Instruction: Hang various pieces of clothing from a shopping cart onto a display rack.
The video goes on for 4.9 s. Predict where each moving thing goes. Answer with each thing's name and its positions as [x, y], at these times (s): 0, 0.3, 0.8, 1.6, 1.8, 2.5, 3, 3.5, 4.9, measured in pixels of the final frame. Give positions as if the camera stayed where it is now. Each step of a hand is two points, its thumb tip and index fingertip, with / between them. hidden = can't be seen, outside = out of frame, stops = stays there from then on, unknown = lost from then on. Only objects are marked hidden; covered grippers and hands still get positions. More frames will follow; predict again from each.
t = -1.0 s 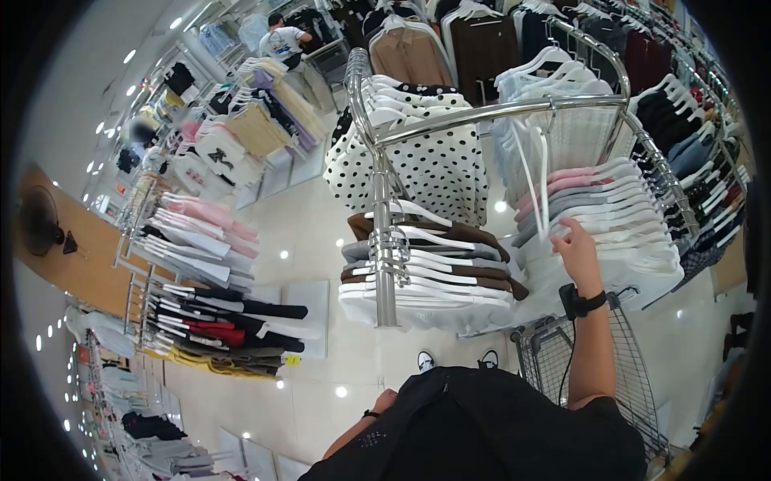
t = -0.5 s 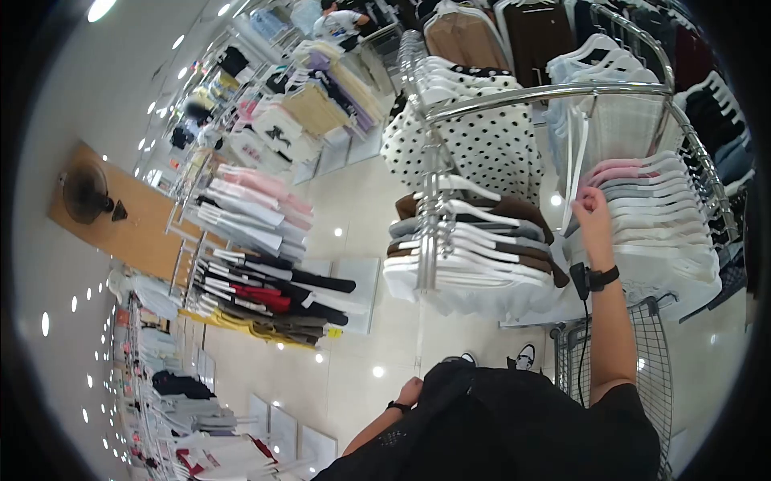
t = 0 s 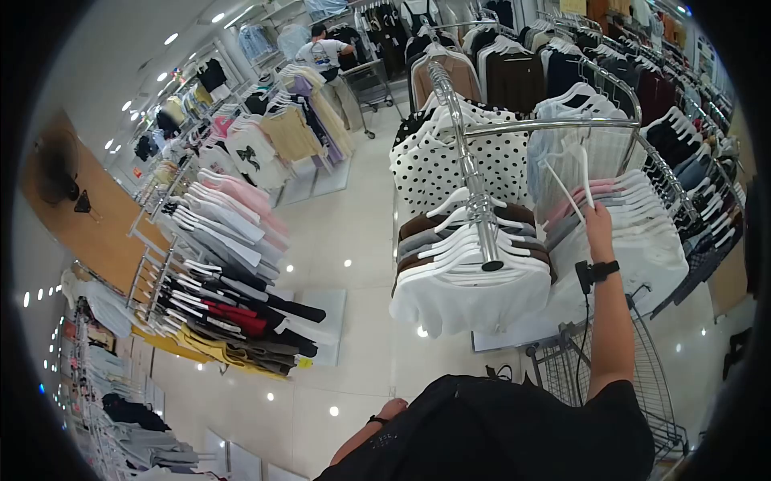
white plastic hanger: [577, 180] [588, 212] [620, 414] outside hidden hidden hidden [533, 449] [657, 447]
brown top: hidden hidden outside outside outside hidden [579, 475] [487, 416] [569, 452]
left hand: [409, 406]/[409, 405] [402, 420]/[403, 419] [420, 382]/[422, 384] outside outside unknown
right hand: [586, 205]/[583, 208] [607, 256]/[606, 259] [608, 424]/[602, 423] outside outside unknown

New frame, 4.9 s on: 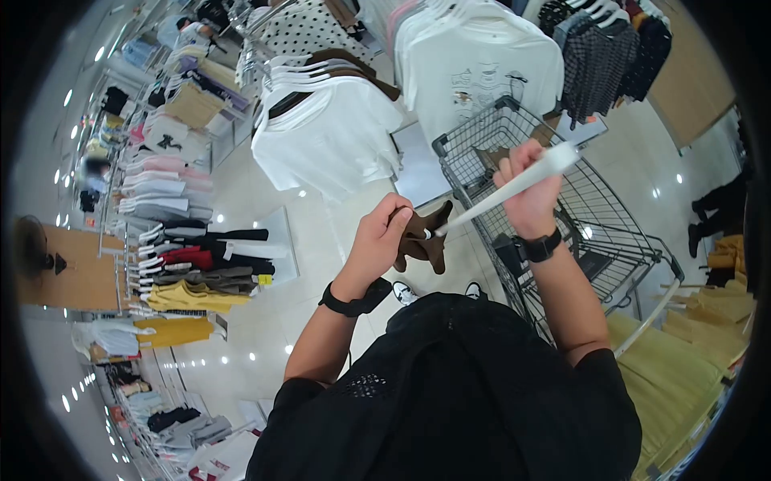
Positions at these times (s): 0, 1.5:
white plastic hanger: [512, 188] [328, 221]
brown top: [422, 238] [246, 270]
left hand: [407, 208]/[410, 212] [235, 244]/[243, 247]
right hand: [542, 148]/[524, 154] [324, 184]/[317, 195]

